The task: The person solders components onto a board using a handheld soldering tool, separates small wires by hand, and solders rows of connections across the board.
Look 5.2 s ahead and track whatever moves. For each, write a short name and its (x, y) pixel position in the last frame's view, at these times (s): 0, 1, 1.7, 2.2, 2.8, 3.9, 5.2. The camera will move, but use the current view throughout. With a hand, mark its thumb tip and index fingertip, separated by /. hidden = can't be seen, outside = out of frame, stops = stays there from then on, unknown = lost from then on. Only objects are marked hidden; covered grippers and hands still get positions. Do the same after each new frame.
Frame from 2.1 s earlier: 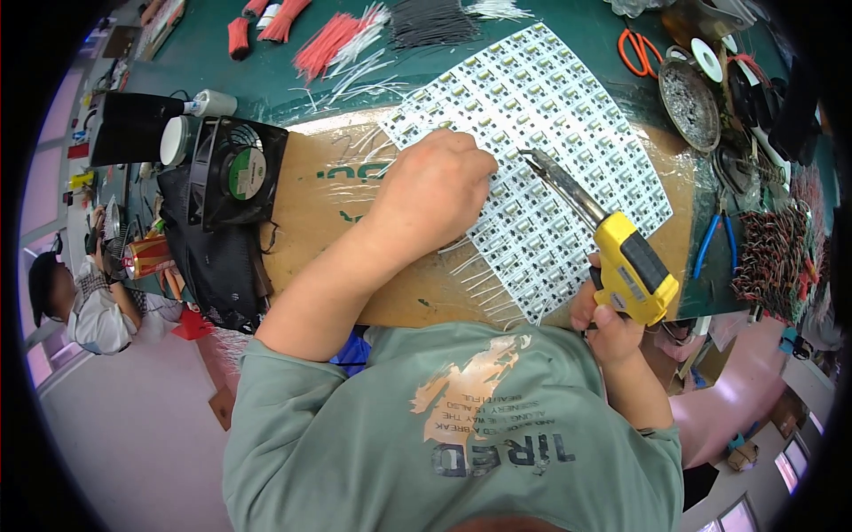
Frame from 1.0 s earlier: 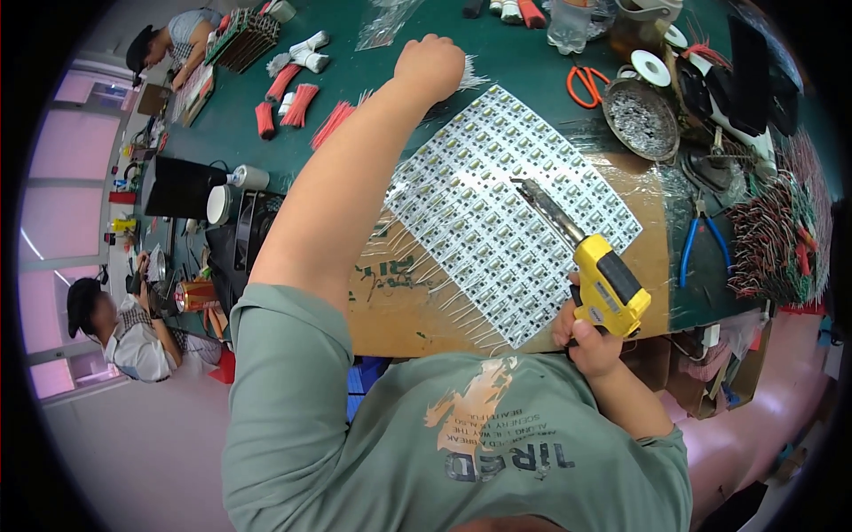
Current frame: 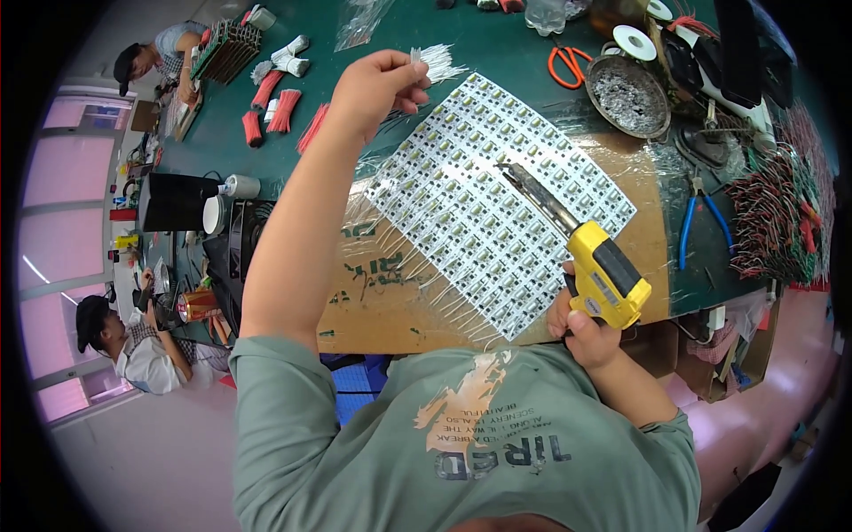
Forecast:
yellow soldering gun: (596, 261) (574, 281) (572, 281) (569, 278) (581, 277) (576, 281) (589, 300)
small bunch of white wires: (417, 59) (453, 217) (465, 225) (465, 226) (465, 224) (472, 226) (482, 233)
left hand: (423, 68)/(423, 73) (440, 231)/(448, 220) (450, 235)/(456, 224) (450, 234)/(456, 223) (451, 233)/(456, 224) (455, 243)/(466, 230) (460, 251)/(472, 239)
right hand: (566, 316)/(565, 264) (551, 348)/(554, 313) (558, 343)/(557, 314) (557, 340)/(560, 301) (560, 339)/(563, 285) (562, 341)/(560, 316) (572, 355)/(574, 335)

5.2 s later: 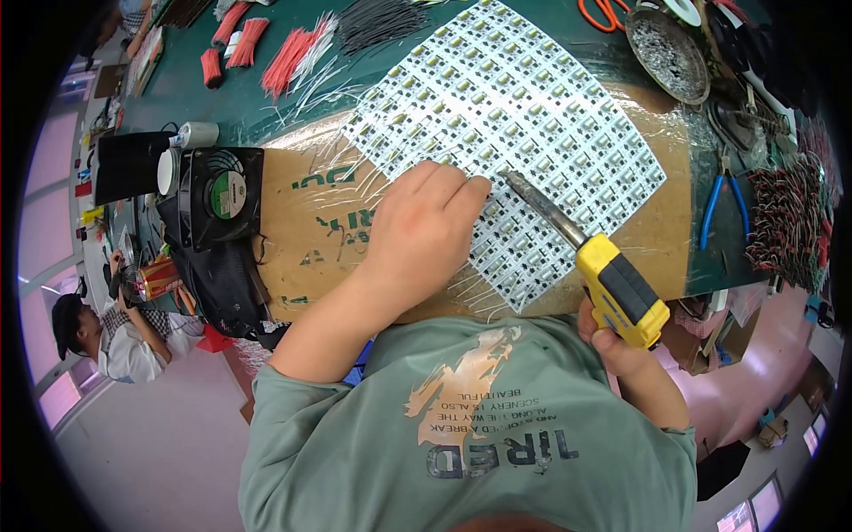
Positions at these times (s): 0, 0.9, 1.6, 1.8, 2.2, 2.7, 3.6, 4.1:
small bunch of white wires: (491, 185) (487, 189) (486, 189) (486, 189) (487, 188) (475, 197) (490, 189) (490, 190)
left hand: (462, 206)/(480, 191) (465, 199)/(476, 188) (465, 199)/(475, 189) (465, 199)/(475, 188) (464, 200)/(474, 189) (447, 214)/(464, 201) (464, 205)/(479, 192) (462, 207)/(479, 193)
right hand: (586, 333)/(587, 309) (582, 330)/(580, 281) unknown

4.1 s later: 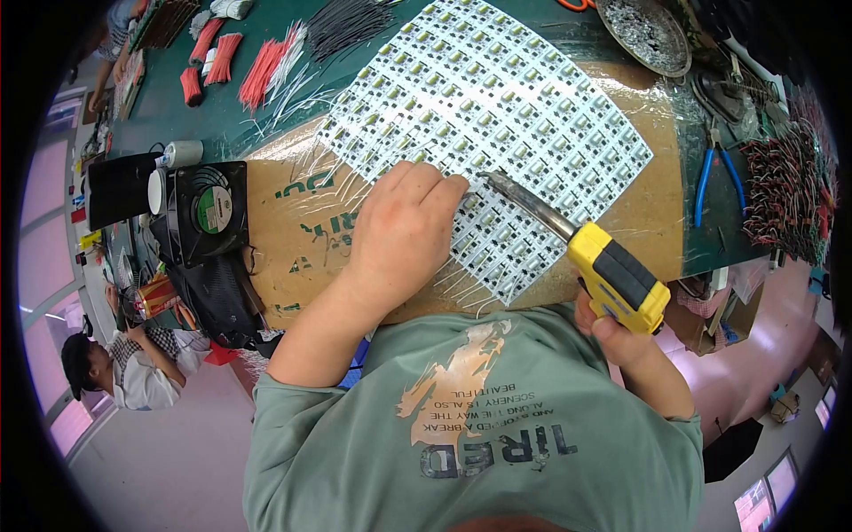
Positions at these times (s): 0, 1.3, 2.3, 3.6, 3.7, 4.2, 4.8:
yellow soldering gun: (602, 259) (599, 265) (608, 272) (608, 272) (613, 272) (633, 259) (596, 258)
small bunch of white wires: (470, 182) (481, 190) (485, 194) (486, 196) (487, 196) (482, 199) (476, 210)
left hand: (444, 202)/(459, 186) (457, 209)/(471, 196) (456, 218)/(479, 200) (460, 217)/(478, 204) (460, 218)/(477, 205) (459, 217)/(473, 205) (451, 224)/(466, 213)
right hand: (583, 324)/(581, 299) (583, 329)/(584, 299) (590, 335)/(588, 300) (591, 332)/(589, 297) (588, 332)/(586, 294) (601, 331)/(589, 263) (584, 342)/(554, 245)

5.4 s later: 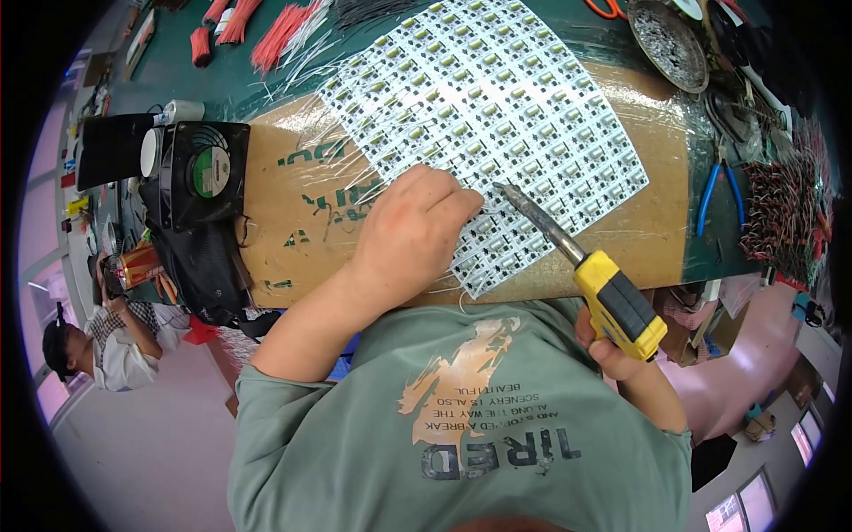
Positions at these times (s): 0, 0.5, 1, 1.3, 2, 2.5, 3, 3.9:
yellow soldering gun: (606, 286) (601, 283) (611, 286) (611, 292) (600, 292) (595, 290) (599, 293) (613, 316)
right hand: (580, 348)/(583, 324) (577, 343)/(579, 314) (585, 344)/(586, 323) (582, 345)/(585, 337) (575, 346)/(576, 341) (573, 347)/(574, 335) (574, 348)/(575, 338) (582, 369)/(585, 351)

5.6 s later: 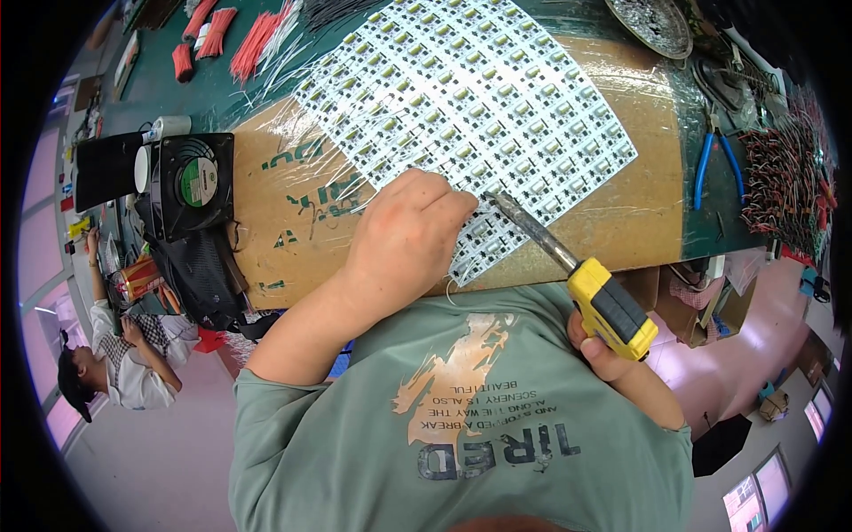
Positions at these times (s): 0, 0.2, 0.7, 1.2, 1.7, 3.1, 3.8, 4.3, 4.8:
yellow soldering gun: (599, 293) (601, 294) (602, 297) (593, 294) (600, 296) (599, 306) (610, 309) (609, 316) (603, 311)
small bunch of white wires: (479, 199) (477, 202) (484, 207) (484, 206) (483, 206) (489, 215) (490, 212) (498, 225) (497, 226)
left hand: (455, 216)/(468, 207) (453, 219)/(465, 210) (459, 226)/(477, 213) (455, 228)/(474, 211) (458, 224)/(474, 211) (463, 234)/(484, 218) (463, 233)/(484, 216) (468, 240)/(492, 229) (467, 241)/(490, 229)
right hand: (569, 345)/(572, 332) (573, 344)/(577, 333) (575, 347)/(581, 339) (571, 346)/(575, 326) (573, 348)/(575, 334) (577, 353)/(581, 339) (581, 356)/(589, 349) (583, 359)/(592, 353) (577, 358)/(582, 349)

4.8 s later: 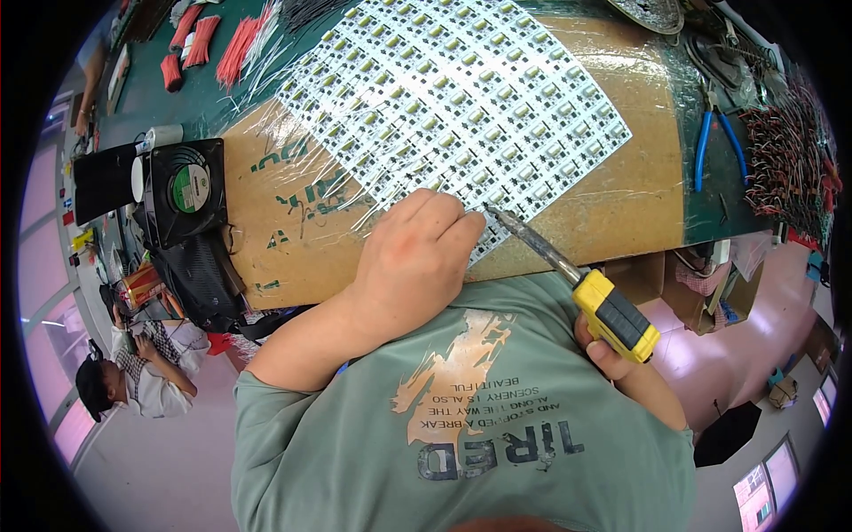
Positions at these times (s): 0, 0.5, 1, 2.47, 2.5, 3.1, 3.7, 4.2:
yellow soldering gun: (603, 302) (636, 292) (730, 108) (708, 104) stops
left hand: (456, 234)/(478, 221) (458, 235)/(478, 221) (430, 173)/(433, 156) outside outside outside outside outside
right hand: (578, 351)/(583, 342) (599, 343)/(599, 335) (709, 136)/(696, 109) (692, 141)/(669, 102) stops

